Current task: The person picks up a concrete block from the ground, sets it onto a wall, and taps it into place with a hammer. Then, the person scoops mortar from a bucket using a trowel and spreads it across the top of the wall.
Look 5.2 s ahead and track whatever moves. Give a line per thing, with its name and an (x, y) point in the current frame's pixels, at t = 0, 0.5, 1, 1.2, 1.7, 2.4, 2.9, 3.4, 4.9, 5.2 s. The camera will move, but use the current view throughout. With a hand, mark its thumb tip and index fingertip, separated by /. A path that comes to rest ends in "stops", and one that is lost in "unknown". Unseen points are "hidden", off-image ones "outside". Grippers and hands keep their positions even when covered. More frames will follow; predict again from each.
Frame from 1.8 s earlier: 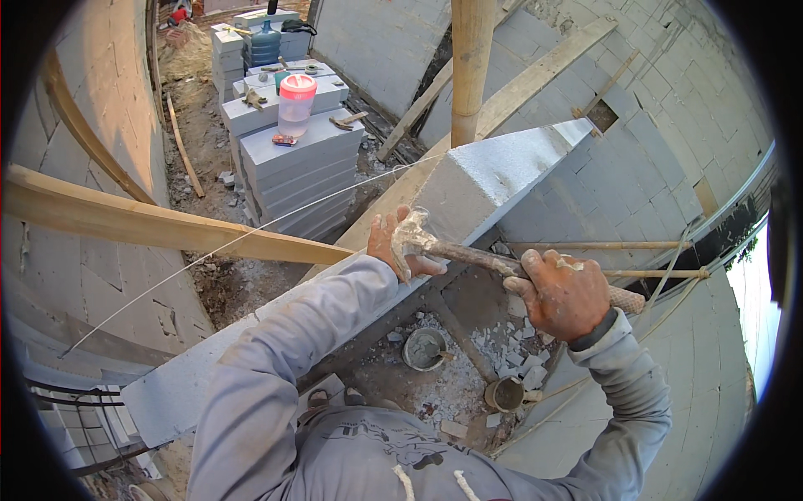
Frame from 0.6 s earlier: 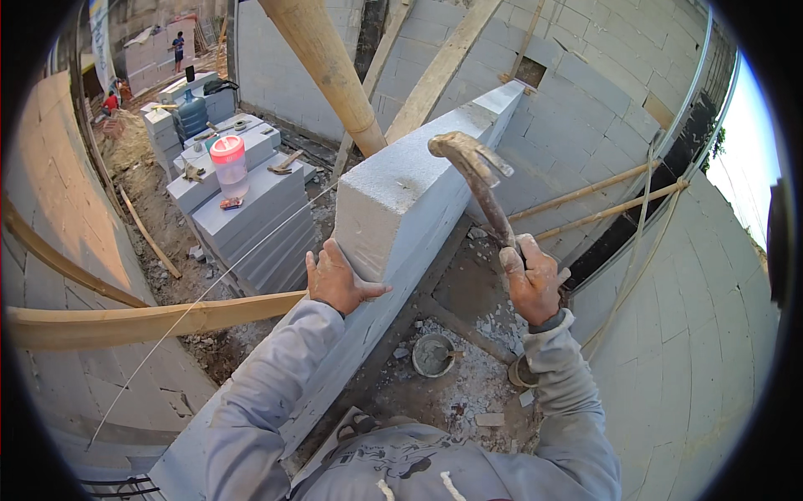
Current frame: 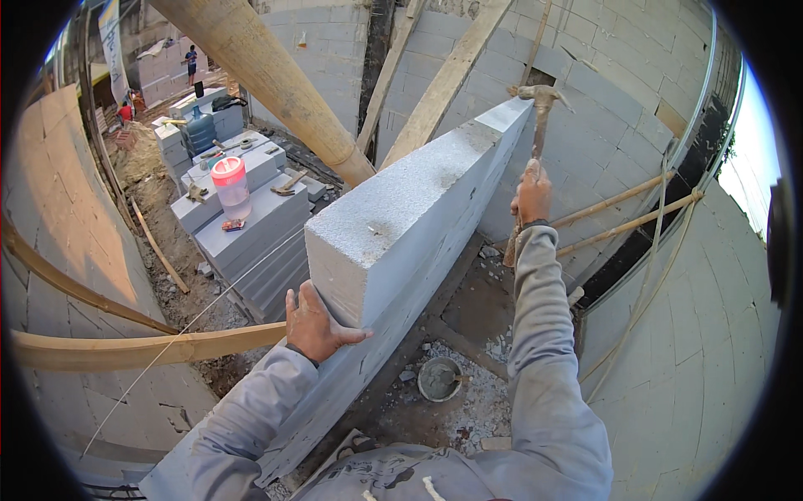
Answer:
claw hammer with wooden handle: (536, 153) (506, 176) (488, 214) (482, 214) (486, 214) (461, 255) (466, 283) (468, 286) (499, 181) (516, 156)
right hand: (539, 163)/(525, 175) (507, 181)/(499, 199) (502, 208)/(484, 213) (490, 207)/(474, 214) (494, 206)/(479, 217) (467, 250)/(451, 256) (473, 282)/(454, 283) (472, 288)/(453, 293) (504, 193)/(511, 208) (525, 175)/(519, 197)

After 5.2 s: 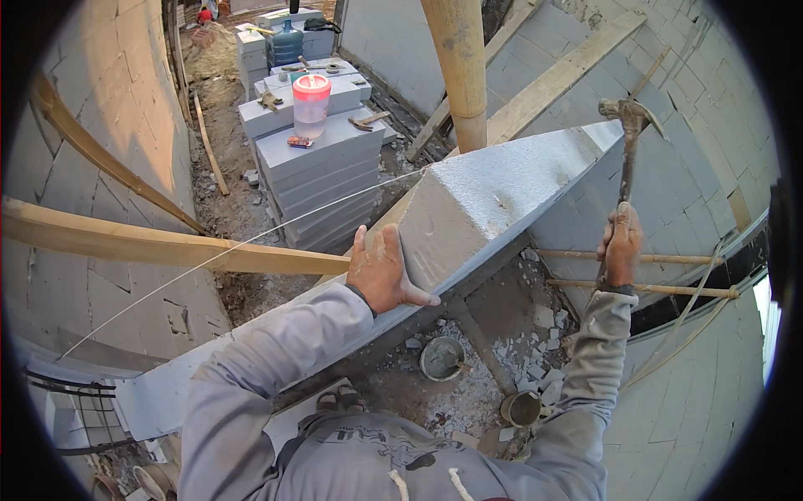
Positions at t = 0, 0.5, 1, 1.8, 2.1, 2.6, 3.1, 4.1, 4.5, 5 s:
claw hammer with wooden handle: (625, 185) (610, 185) (612, 196) (495, 334) (528, 303) (513, 308) (498, 342) (617, 176) (610, 177) (594, 247)
left hand: (432, 308)/(392, 230) (432, 309)/(391, 227) (435, 306)/(398, 228) (435, 289)/(397, 217) (423, 297)/(390, 222) (410, 301)/(388, 223) (420, 301)/(397, 231) (421, 300)/(384, 224) (418, 302)/(383, 226) (312, 311)/(276, 272)
right hand: (626, 206)/(612, 224) (615, 205)/(608, 228) (612, 215)/(617, 228) (498, 349)/(514, 330) (517, 331)/(533, 311) (510, 330)/(531, 312) (498, 356)/(519, 338) (625, 183)/(623, 207) (622, 187)/(623, 211) (607, 225)/(593, 223)

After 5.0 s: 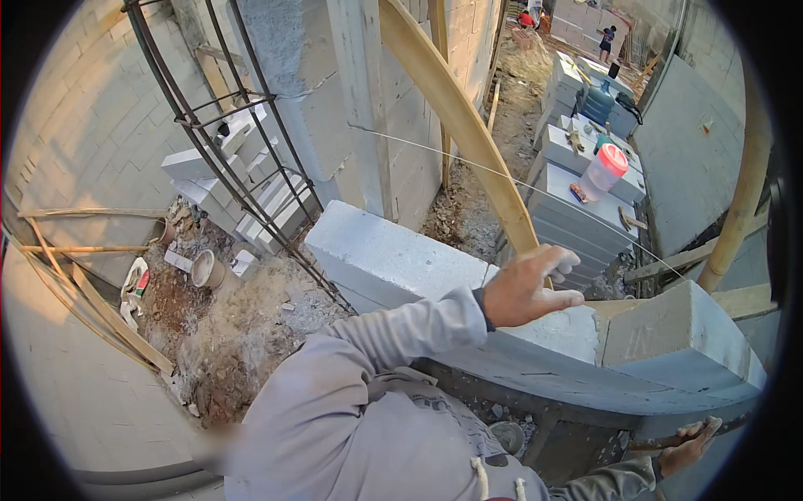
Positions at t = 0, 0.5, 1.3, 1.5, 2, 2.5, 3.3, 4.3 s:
claw hammer with wooden handle: (698, 433) (664, 434) outside outside outside outside outside outside
left hand: (572, 301)/(569, 259) (349, 132)/(358, 120) (353, 124)/(376, 112) (366, 126)/(383, 114) (344, 124)/(367, 108) (342, 121)/(355, 106) (339, 119)/(358, 101) (333, 117)/(356, 102)
right hand: (717, 421)/(711, 415) (662, 430)/(649, 420) (625, 496)/(617, 486) outside/(611, 498) outside/(607, 497) outside/(615, 494) (626, 498)/(616, 488) (619, 497)/(608, 490)

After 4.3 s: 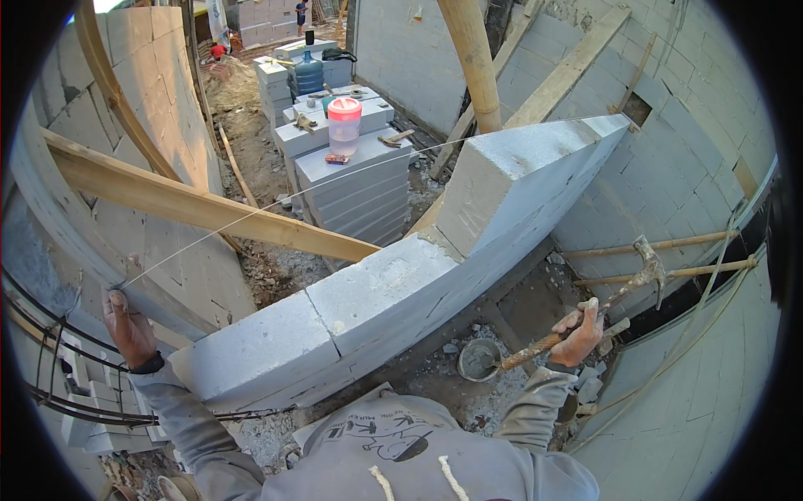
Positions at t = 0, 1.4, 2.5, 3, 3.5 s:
claw hammer with wooden handle: (597, 309) (608, 262) (619, 140) (640, 143) (594, 155)
left hand: (111, 295)/(116, 263) (107, 348)/(85, 323) (462, 255)/(429, 209) (458, 257)/(426, 213) (453, 256)/(424, 212)
right hand: (598, 301)/(583, 307) (598, 262)/(591, 271) (620, 145)/(620, 159) (631, 145)/(627, 158) (598, 162)/(600, 172)

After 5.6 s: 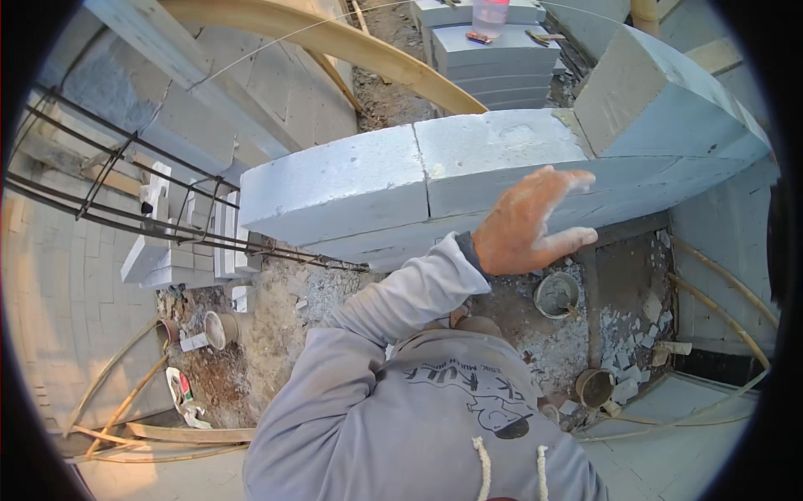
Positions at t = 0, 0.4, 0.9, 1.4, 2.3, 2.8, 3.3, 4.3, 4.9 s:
mortar trowel with wooden handle: (568, 304) (568, 304) (568, 304) (568, 304) (567, 287) (547, 293) (550, 286) (579, 295) (605, 256)
left hand: (584, 239)/(582, 177) (448, 296)/(441, 286) (474, 297)/(466, 295) (503, 320)/(495, 316) (492, 322)/(486, 321) (490, 325)/(484, 323) (492, 322)/(485, 320) (512, 307)/(505, 301) (405, 291)/(397, 284)
right hand: (547, 385)/(545, 387) (550, 397)/(554, 394) (548, 351)/(547, 356) (540, 352)/(538, 354) (557, 310)/(561, 306) (530, 309)/(535, 308) (532, 294)/(532, 296) (557, 323)/(561, 320) (592, 301)/(588, 282)

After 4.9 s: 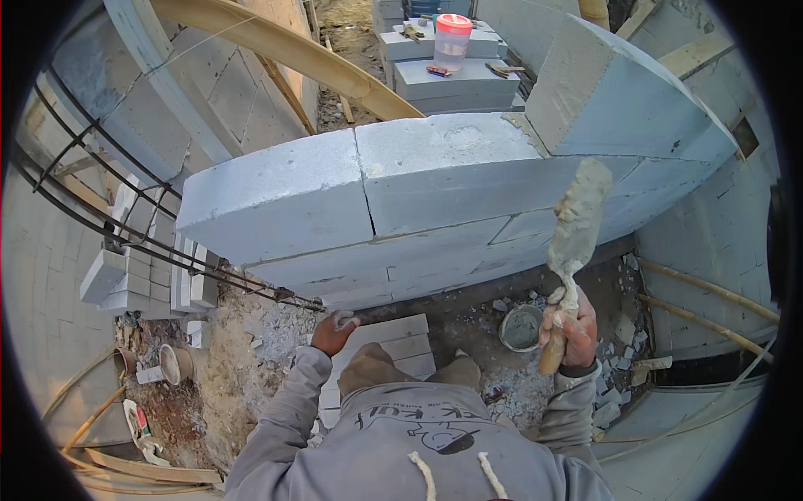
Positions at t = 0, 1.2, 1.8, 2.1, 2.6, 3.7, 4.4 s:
mortar trowel with wooden handle: (572, 248) (404, 202) (480, 162) (527, 155) (367, 169) (230, 189) (297, 267)
left hand: (357, 322)/(349, 315) (298, 346)/(296, 340) (304, 331)/(303, 325) (303, 342)/(302, 337) (290, 341)/(290, 338) (266, 354)/(267, 350) (271, 356)/(272, 352)
right hand: (563, 314)/(556, 297) (412, 273)/(417, 250) (457, 250)/(485, 224) (520, 222)/(538, 202) (379, 249)/(393, 218) (231, 269)/(243, 249) (302, 351)/(313, 330)

